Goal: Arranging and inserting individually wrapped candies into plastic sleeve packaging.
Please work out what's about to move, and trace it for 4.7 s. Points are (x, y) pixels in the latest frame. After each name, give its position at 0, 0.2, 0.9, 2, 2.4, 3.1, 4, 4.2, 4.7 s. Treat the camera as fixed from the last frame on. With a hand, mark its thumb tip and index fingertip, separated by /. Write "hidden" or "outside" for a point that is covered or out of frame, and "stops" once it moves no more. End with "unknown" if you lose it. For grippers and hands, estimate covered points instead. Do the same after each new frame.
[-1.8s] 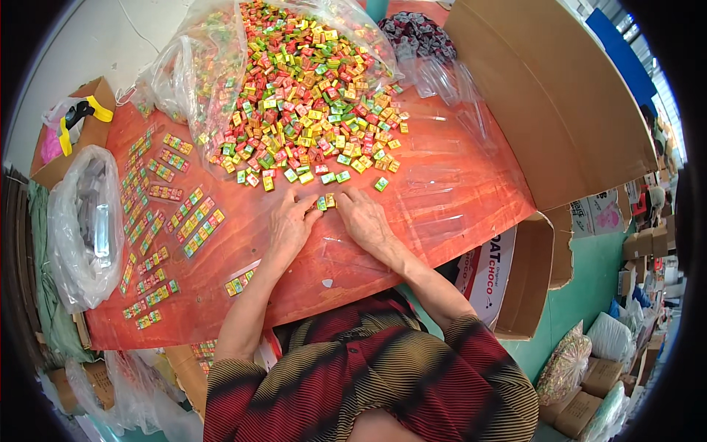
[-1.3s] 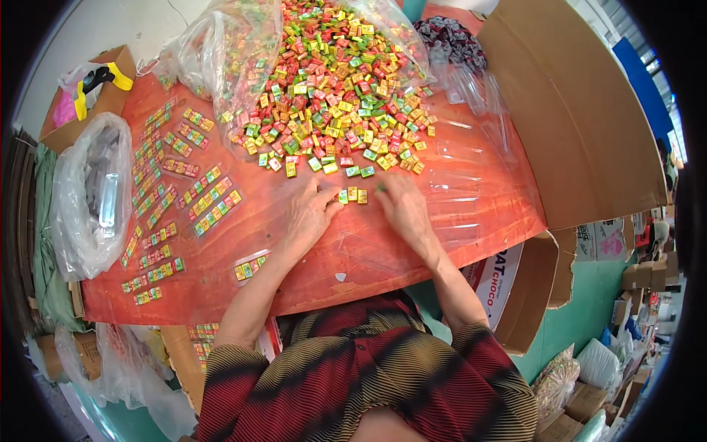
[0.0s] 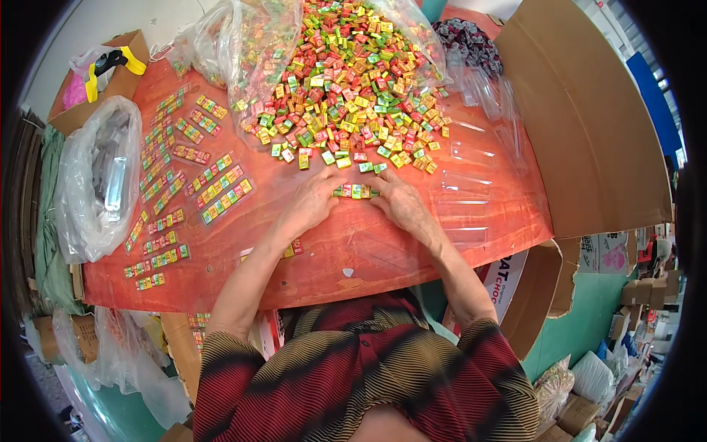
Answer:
filled candy sleeve with red end: (283, 251) (283, 251) (283, 251) (283, 251) (283, 251) (213, 254) (207, 242) stops
multicolored candy row with clear sleeve: (356, 191) (355, 191) (357, 191) (367, 249) (347, 255) (246, 248) (223, 251) stops
clear plastic sleeve: (462, 235) (462, 235) (462, 235) (462, 235) (462, 235) (462, 235) (386, 226) (398, 231) (366, 254)
clear plastic sleeve: (462, 209) (462, 209) (462, 209) (462, 209) (462, 209) (462, 209) (462, 209) (468, 190) (396, 220)
left hand: (340, 201)/(348, 178) (337, 203)/(348, 178) (339, 207)/(341, 177) (363, 266)/(363, 242) (376, 289)/(374, 250) (262, 257)/(248, 229) (397, 266)/(397, 230) (403, 255)/(405, 223) (360, 263)/(368, 236)
right hand: (376, 204)/(365, 181) (374, 203)/(365, 181) (381, 220)/(379, 193) (400, 264)/(396, 246) (381, 292)/(383, 254) (340, 277)/(333, 249) (411, 221)/(412, 201) (452, 196)/(456, 181) (389, 227)/(386, 210)

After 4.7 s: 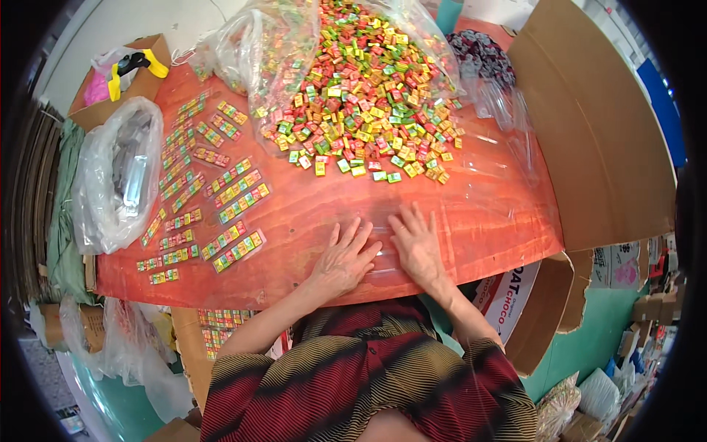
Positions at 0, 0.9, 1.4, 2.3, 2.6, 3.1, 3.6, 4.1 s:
clear plastic sleeve: (378, 261) (352, 262) stops
row of yellow, green and red candies: hidden hidden (350, 185) (356, 187) (359, 190) (365, 194) (363, 198) (375, 192)
left hand: (371, 269)/(380, 244) (321, 218)/(325, 192) (343, 195)/(343, 174) (348, 197)/(342, 181) (334, 208)/(333, 193) (361, 207)/(361, 186) (368, 207)/(370, 185) (379, 200)/(378, 184)
right hand: (401, 235)/(398, 218) (388, 204)/(382, 193) (363, 173)/(354, 165) (373, 196)/(367, 178) (393, 186)/(391, 175) (375, 201)/(371, 182) (408, 223)/(406, 207) (404, 193)/(405, 190)

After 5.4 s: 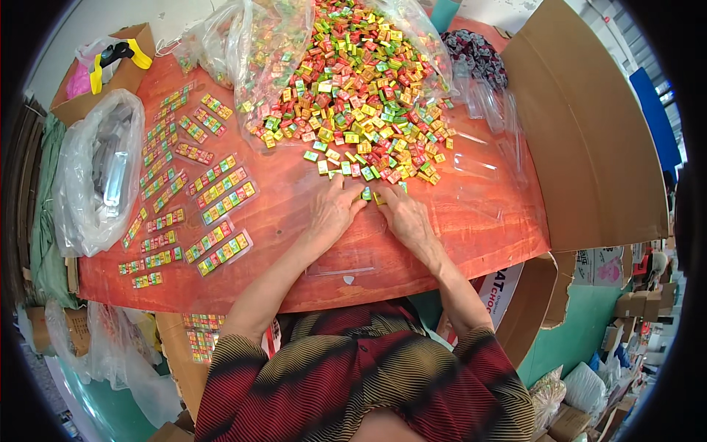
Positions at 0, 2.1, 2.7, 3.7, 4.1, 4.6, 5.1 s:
row of yellow, green and red candies: (369, 194) (367, 198) (365, 202) (341, 267) (334, 274) (327, 274) (323, 274)
left hand: (365, 206)/(363, 190) (359, 208)/(360, 193) (355, 215)/(358, 194) (333, 267)/(331, 251) (331, 285)/(324, 259) (329, 286)/(314, 251) (311, 264)/(310, 245)
right hand: (382, 206)/(381, 193) (396, 194)/(397, 186) (380, 212)/(376, 192) (365, 263)/(357, 243) (364, 281)/(358, 258) (358, 300)/(361, 256) (361, 296)/(363, 253)

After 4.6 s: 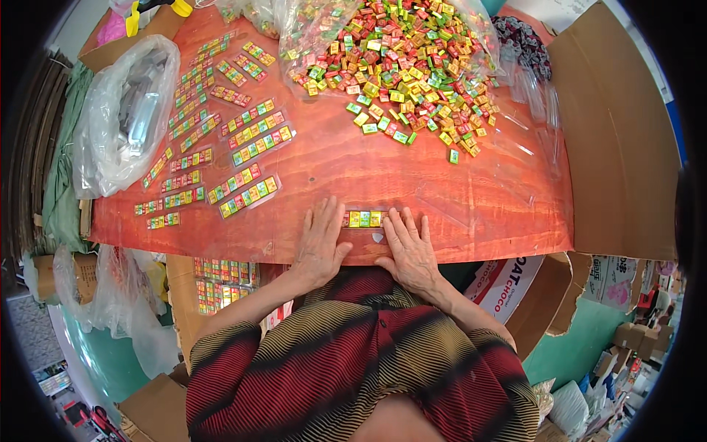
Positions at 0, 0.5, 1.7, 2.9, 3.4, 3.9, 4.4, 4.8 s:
clear plastic sleeve: (360, 219) (360, 218) (324, 216) (288, 215) stops
clear plastic sleeve: (444, 203) (444, 203) (434, 219) (412, 224) stops
row of yellow, green and red candies: (363, 219) (360, 218) (326, 216) (288, 217) stops
small bunch of wrapped candies: hidden hidden hidden (374, 154) (374, 160) (384, 162) (385, 165) (392, 161)
left hand: (352, 246)/(342, 207) (337, 221)/(339, 200) (354, 250)/(355, 212) (379, 170)/(371, 150) (371, 172)/(373, 150) (383, 175)/(388, 154) (393, 175)/(395, 151) (392, 173)/(396, 153)
right hand: (379, 265)/(389, 219) (383, 261)/(391, 217) (394, 248)/(399, 213) (415, 163)/(416, 155) (388, 171)/(385, 154) (404, 169)/(408, 159) (373, 123)/(373, 116) (386, 124)/(384, 113)

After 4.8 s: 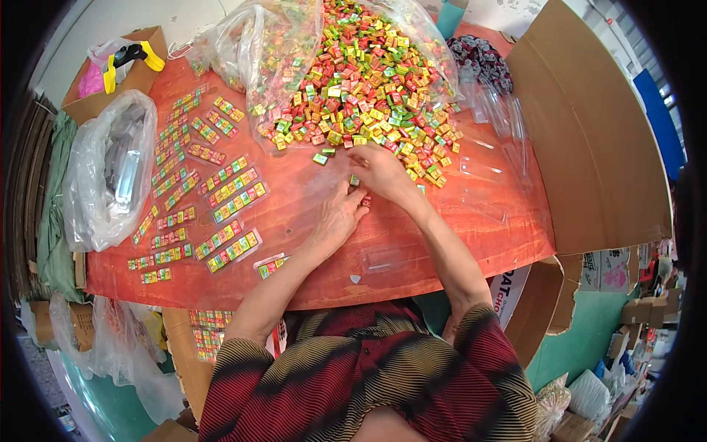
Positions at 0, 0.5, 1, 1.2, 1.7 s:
green wrapped candy: (421, 189) (407, 198) (405, 200) (406, 202) (373, 211)
right hand: (354, 168)/(352, 157) (408, 193)/(405, 183) (408, 205)/(410, 194) (405, 207)/(407, 194) (388, 217)/(391, 203)

